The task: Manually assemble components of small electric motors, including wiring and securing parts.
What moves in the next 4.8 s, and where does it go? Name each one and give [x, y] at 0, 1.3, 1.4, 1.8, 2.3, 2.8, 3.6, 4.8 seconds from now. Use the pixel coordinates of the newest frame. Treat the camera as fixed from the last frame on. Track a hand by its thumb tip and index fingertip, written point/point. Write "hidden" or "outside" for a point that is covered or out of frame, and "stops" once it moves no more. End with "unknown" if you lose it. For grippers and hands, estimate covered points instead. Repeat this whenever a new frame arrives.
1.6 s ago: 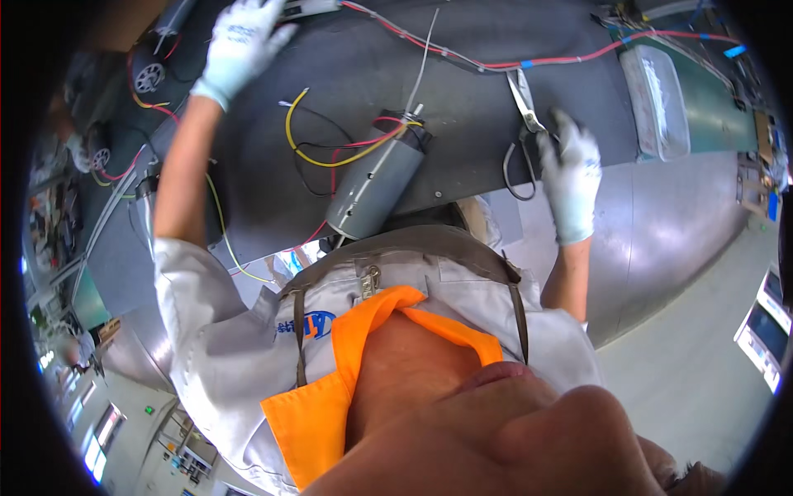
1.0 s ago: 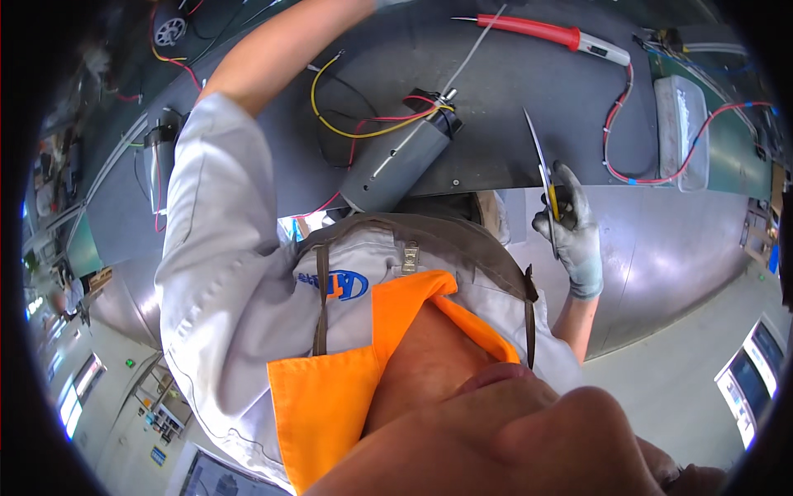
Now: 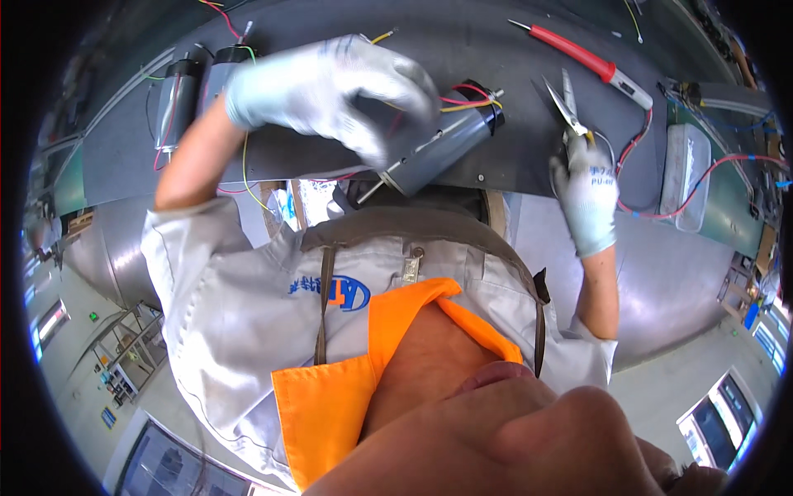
red and white test probe: [592, 63] [592, 63] [592, 63] [592, 63] [592, 63] [586, 60] outside [622, 54]
blue test lead with clip: hidden [700, 102] [653, 104] [665, 134] [665, 132] [662, 112] [667, 75] hidden
left hand: [380, 168]/[423, 122] [446, 60]/[464, 66] [452, 56]/[465, 60] [454, 40]/[475, 38] [463, 45]/[485, 49] [431, 35]/[451, 41] [393, 27]/[429, 21] outside
right hand: [551, 159]/[568, 137] [576, 97]/[570, 91] [515, 131]/[502, 125] [511, 99]/[496, 61] [508, 91]/[500, 52] [619, 84]/[623, 49] outside [534, 94]/[527, 90]

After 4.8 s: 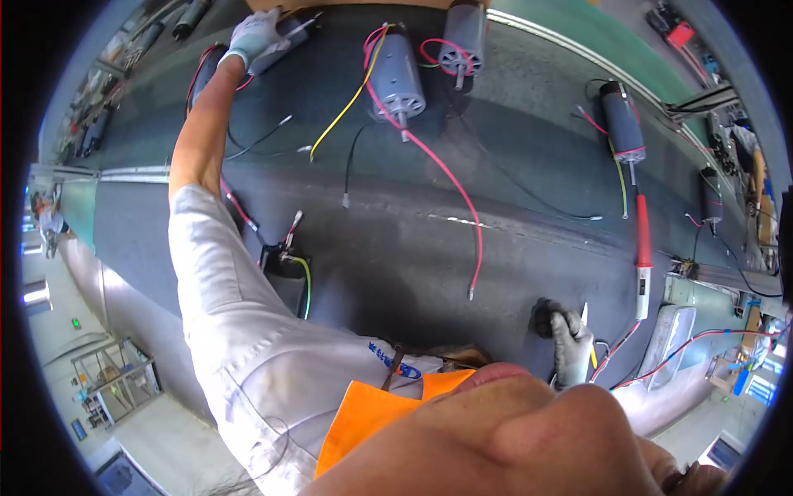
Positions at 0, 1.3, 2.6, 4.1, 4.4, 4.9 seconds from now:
grey motor with wires: [278, 43] [484, 383] [460, 383] [481, 404] [490, 398] [488, 412]
white cable tie: hidden hidden hidden [510, 337] [531, 313] [521, 349]
left hand: [283, 42]/[278, 5] [463, 377]/[439, 326] [455, 321]/[419, 328] [499, 339]/[506, 325] [490, 340]/[497, 322] [502, 353]/[499, 349]
right hand: [555, 317]/[550, 308] [683, 328]/[686, 323] [610, 382]/[616, 361] [523, 342]/[528, 329] [557, 305]/[557, 304] [570, 327]/[550, 313]

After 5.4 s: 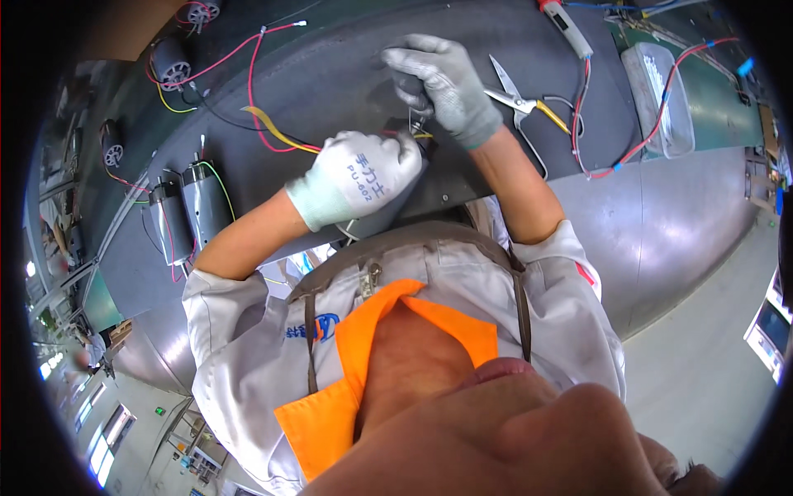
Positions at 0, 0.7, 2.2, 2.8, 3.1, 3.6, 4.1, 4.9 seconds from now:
scissors with yellow handle: [523, 107] [503, 159] [469, 122] stops
red and white test probe: [560, 20] [560, 20] outside [529, 6] [529, 6] [529, 6] outside [519, 12]
grey motor with wires: [390, 198] outside stops
blue test lead with clip: hidden hidden outside [633, 40] [681, 173] [672, 147] [650, 82] [676, 76]
white cable tie: [410, 114] [401, 89] hidden hidden hidden hidden hidden hidden
left hand: [393, 171]/[396, 146] [398, 75]/[419, 84] outside [414, 135]/[435, 131] [407, 79]/[432, 75] [440, 95]/[456, 90] [402, 92]/[428, 83] [404, 95]/[431, 89]
right hand: [397, 60]/[392, 70] [527, 191]/[526, 151] [536, 34]/[541, 16] [469, 135]/[463, 131] [503, 147]/[494, 106] [487, 142]/[477, 81] [559, 27]/[563, 11] [550, 43]/[549, 22]

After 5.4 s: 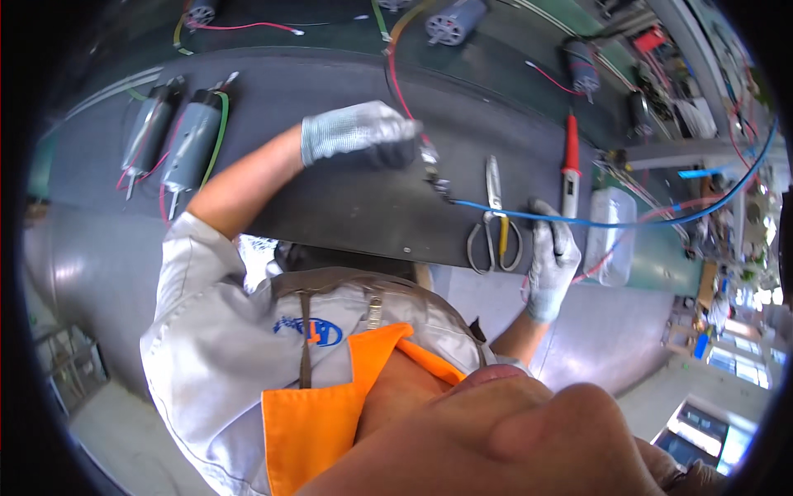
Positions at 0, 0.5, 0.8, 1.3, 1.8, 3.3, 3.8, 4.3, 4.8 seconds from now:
scissors with yellow handle: [494, 211] [495, 242] [538, 192] [508, 2] outside [544, 159] stops
grey motor with wires: outside outside outside [306, 43] [331, 64] [403, 152] [396, 159] [393, 167] [386, 197]
left hand: [415, 127]/[401, 153] outside outside [324, 116]/[325, 53] [343, 148]/[347, 79] [404, 171]/[425, 98] [370, 120]/[364, 124] [382, 129]/[387, 122] [391, 156]/[355, 151]
right hand: [541, 220]/[536, 210] [483, 287]/[499, 249] [521, 225]/[547, 190] outside/[514, 14] outside [412, 193]/[424, 180] [635, 244]/[634, 239] [612, 224]/[616, 221] [611, 220]/[616, 206]

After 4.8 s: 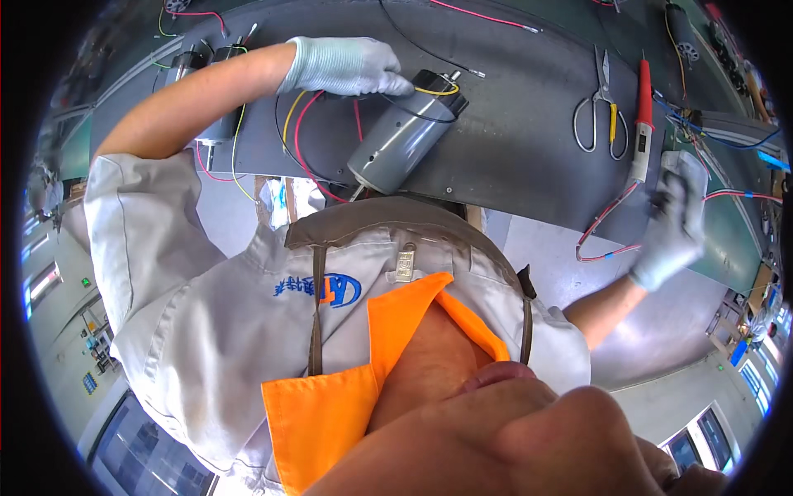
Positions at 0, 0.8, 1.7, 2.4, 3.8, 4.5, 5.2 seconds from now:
scissors with yellow handle: [603, 95] [603, 95] [603, 95] [603, 95] hidden [575, 189] [483, 153]
grey motor with wires: [406, 136] [395, 135] [392, 144] [408, 150] [412, 158] [402, 152] [402, 152]
white cable tie: hidden hidden [434, 75] [448, 93] [495, 77] [470, 78] [476, 86]
left hand: [412, 90]/[375, 87] [397, 79]/[354, 101] [410, 84]/[412, 75] [428, 98]/[440, 67] [426, 140]/[433, 117] [471, 74]/[473, 73] [499, 49]/[508, 56]
right hand: [675, 181]/[682, 165] [468, 132]/[454, 118] [451, 85]/[458, 55] [469, 97]/[473, 90] [573, 58]/[589, 53] [560, 227]/[586, 206] [474, 193]/[511, 168]

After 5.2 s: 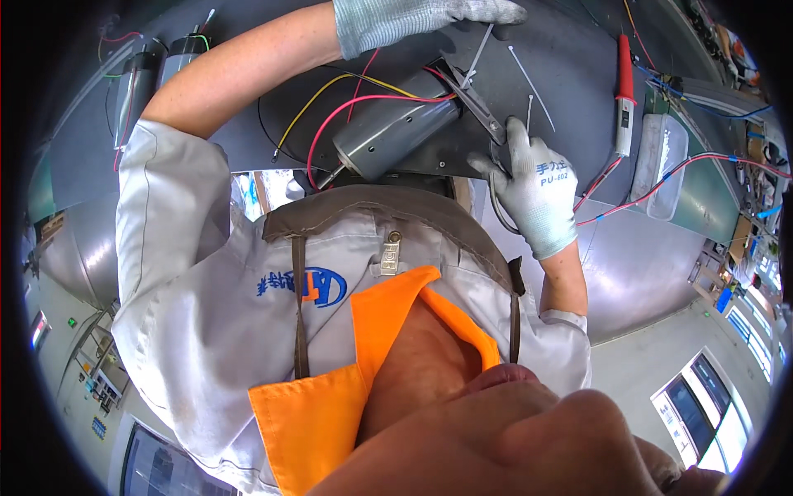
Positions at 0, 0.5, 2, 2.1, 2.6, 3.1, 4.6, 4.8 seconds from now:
scissors with yellow handle: [489, 122] [576, 126] stops
red and white test probe: [624, 94] [624, 94] [624, 94] [624, 94] [624, 94] [619, 80] outside outside
grey motor with wires: [396, 124] [417, 119] hidden hidden hidden outside stops
blue test lead with clip: hidden hidden [686, 170] [679, 156] [685, 131] [682, 103] hidden hidden
left hand: [509, 16]/[513, 23] [389, 165]/[405, 100] [406, 4]/[424, 17] [412, 9]/[428, 19] [433, 32]/[447, 34] [414, 28]/[437, 33] unknown
right hand: [474, 163]/[510, 136] [436, 154]/[449, 149] [481, 101]/[466, 67] [480, 97]/[464, 55] [479, 79]/[474, 33] [620, 108]/[631, 98] [510, 92]/[512, 75] [501, 84]/[505, 70]

